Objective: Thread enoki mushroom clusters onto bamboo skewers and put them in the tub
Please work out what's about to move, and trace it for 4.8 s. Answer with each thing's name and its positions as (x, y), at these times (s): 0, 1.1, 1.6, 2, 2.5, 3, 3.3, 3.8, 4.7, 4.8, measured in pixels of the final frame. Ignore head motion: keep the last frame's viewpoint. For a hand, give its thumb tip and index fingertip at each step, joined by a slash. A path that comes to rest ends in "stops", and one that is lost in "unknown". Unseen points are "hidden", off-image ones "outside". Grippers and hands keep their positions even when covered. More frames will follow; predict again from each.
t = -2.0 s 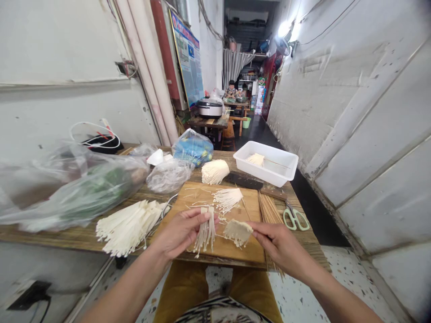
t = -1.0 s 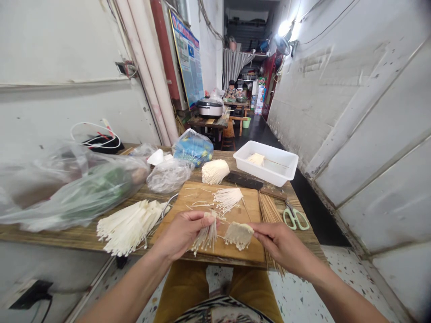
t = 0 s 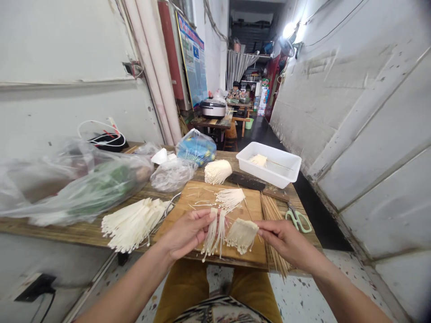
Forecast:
bamboo skewer with enoki mushrooms: (243, 232) (244, 235) (243, 235) (241, 234) (242, 232) (242, 232) (242, 233) (241, 232) (234, 233) (232, 233)
right hand: (256, 231)/(243, 224) (257, 233)/(243, 225) (257, 232)/(242, 229) (253, 231)/(243, 237) (255, 228)/(243, 229) (255, 229)/(242, 231) (256, 230)/(243, 231) (254, 230)/(241, 232) (245, 227)/(237, 237) (244, 228)/(237, 239)

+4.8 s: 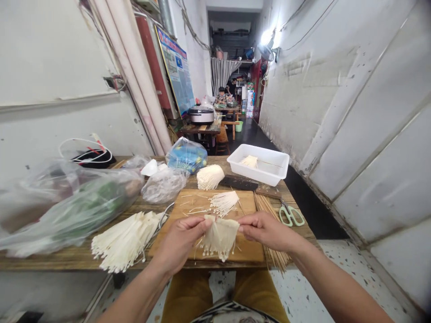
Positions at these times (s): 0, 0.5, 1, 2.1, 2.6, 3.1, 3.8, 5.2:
bamboo skewer with enoki mushrooms: (226, 235) (218, 225) (209, 240) (186, 188) (215, 171) (226, 188) hidden (204, 218)
enoki mushroom cluster: (210, 234) (207, 228) (196, 241) hidden hidden hidden hidden hidden
left hand: (214, 221)/(218, 220) (221, 221)/(222, 215) (202, 236)/(204, 241) (201, 219)/(206, 212) (188, 220)/(196, 212) (129, 226)/(133, 223) unknown
right hand: (235, 228)/(230, 240) (231, 219)/(230, 225) (230, 228)/(225, 230) (204, 196)/(203, 196) (230, 189)/(228, 185) (238, 203)/(237, 199) unknown

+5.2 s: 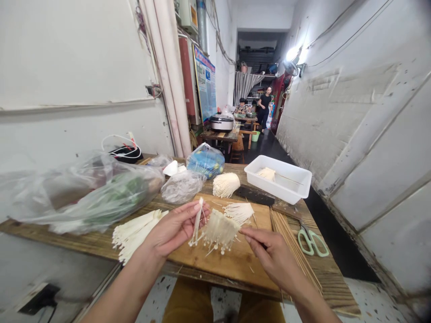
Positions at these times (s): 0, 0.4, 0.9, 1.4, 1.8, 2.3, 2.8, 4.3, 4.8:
bamboo skewer with enoki mushrooms: (221, 229) (222, 230) (224, 233) (223, 225) (224, 226) (226, 224) (228, 239) (267, 162) (266, 172)
thin enoki mushroom cluster: (197, 221) (197, 221) (201, 223) (211, 222) hidden hidden hidden hidden hidden
left hand: (201, 208)/(204, 204) (202, 209)/(205, 207) (209, 213)/(210, 211) (214, 211)/(216, 199) (227, 225)/(232, 216) (229, 221)/(233, 221) (226, 231)/(226, 233) unknown
right hand: (248, 238)/(236, 231) (249, 239)/(237, 232) (253, 240)/(240, 235) (251, 231)/(240, 228) (246, 222)/(238, 225) (243, 226)/(238, 219) (236, 229)/(256, 235) (285, 164)/(286, 162) (282, 171)/(283, 169)

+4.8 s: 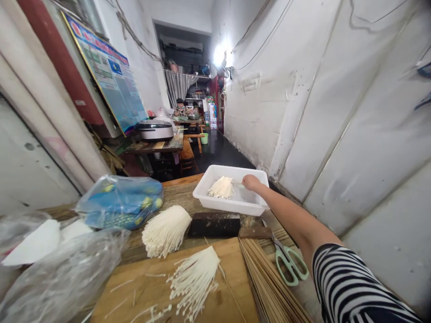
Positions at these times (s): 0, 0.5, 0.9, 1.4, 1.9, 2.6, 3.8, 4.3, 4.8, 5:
right hand: (238, 180)/(239, 177) (267, 275)/(274, 281) (244, 306)/(248, 304) (246, 294)/(250, 298) (262, 267)/(266, 270) (263, 261)/(268, 266) outside/(278, 319) unknown

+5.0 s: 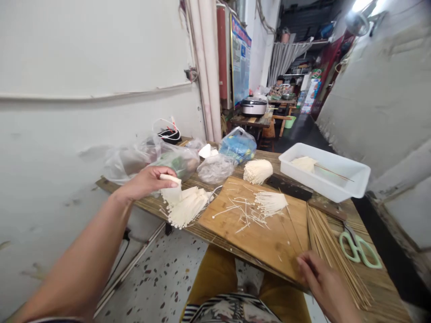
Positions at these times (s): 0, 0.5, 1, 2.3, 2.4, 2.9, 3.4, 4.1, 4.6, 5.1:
wide enoki mushroom cluster: (171, 191) (242, 223) (243, 213) stops
small enoki mushroom cluster: hidden hidden hidden (181, 193) (198, 189) (267, 233) (269, 232) (270, 237) stops
bamboo skewer: (297, 237) (295, 234) hidden hidden hidden (294, 233) (294, 235) (301, 241) stops
left hand: (177, 184)/(175, 182) (258, 214)/(252, 212) (201, 199)/(195, 192) (193, 186)/(190, 184) (207, 180)/(204, 176) (271, 222)/(273, 218) (277, 223)/(276, 219) (277, 229)/(277, 225) stops
right hand: (298, 260)/(299, 267) (299, 261)/(299, 270) (296, 262)/(295, 268) (285, 266)/(284, 271) (287, 263)/(286, 270) (319, 257)/(303, 243) (325, 259)/(306, 244) (335, 265)/(314, 250) (340, 269)/(317, 253) (343, 270)/(319, 253)

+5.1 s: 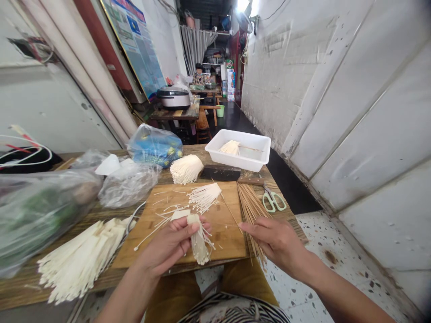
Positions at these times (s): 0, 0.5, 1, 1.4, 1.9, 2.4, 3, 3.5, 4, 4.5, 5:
wide enoki mushroom cluster: (178, 216) (178, 216) (178, 216) (178, 216) (178, 216) (178, 216) (178, 216) (178, 216) (178, 216) (179, 232) (181, 233)
small enoki mushroom cluster: (198, 238) (197, 239) (198, 241) (201, 241) (198, 239) (197, 245) (202, 237) (213, 226) (221, 214) (217, 217) (217, 217)
bamboo skewer: (227, 224) (226, 225) (228, 226) (225, 225) (225, 224) (227, 227) (227, 225) (230, 211) (235, 205) (231, 211) (230, 214)
left hand: (202, 225)/(204, 220) (202, 227)/(205, 221) (206, 228)/(211, 226) (209, 228)/(214, 221) (203, 224)/(210, 222) (203, 229)/(212, 233) (210, 230)/(216, 224) (199, 218)/(205, 210) (174, 211)/(164, 219) (190, 217)/(176, 214) (192, 219)/(187, 221)
right hand: (256, 230)/(240, 226) (255, 232)/(239, 227) (255, 233)/(240, 230) (251, 230)/(235, 228) (252, 229)/(235, 225) (251, 228)/(235, 229) (240, 227)/(231, 228) (242, 216)/(238, 216) (249, 216)/(245, 214) (244, 221)/(240, 219) (244, 223)/(239, 222)

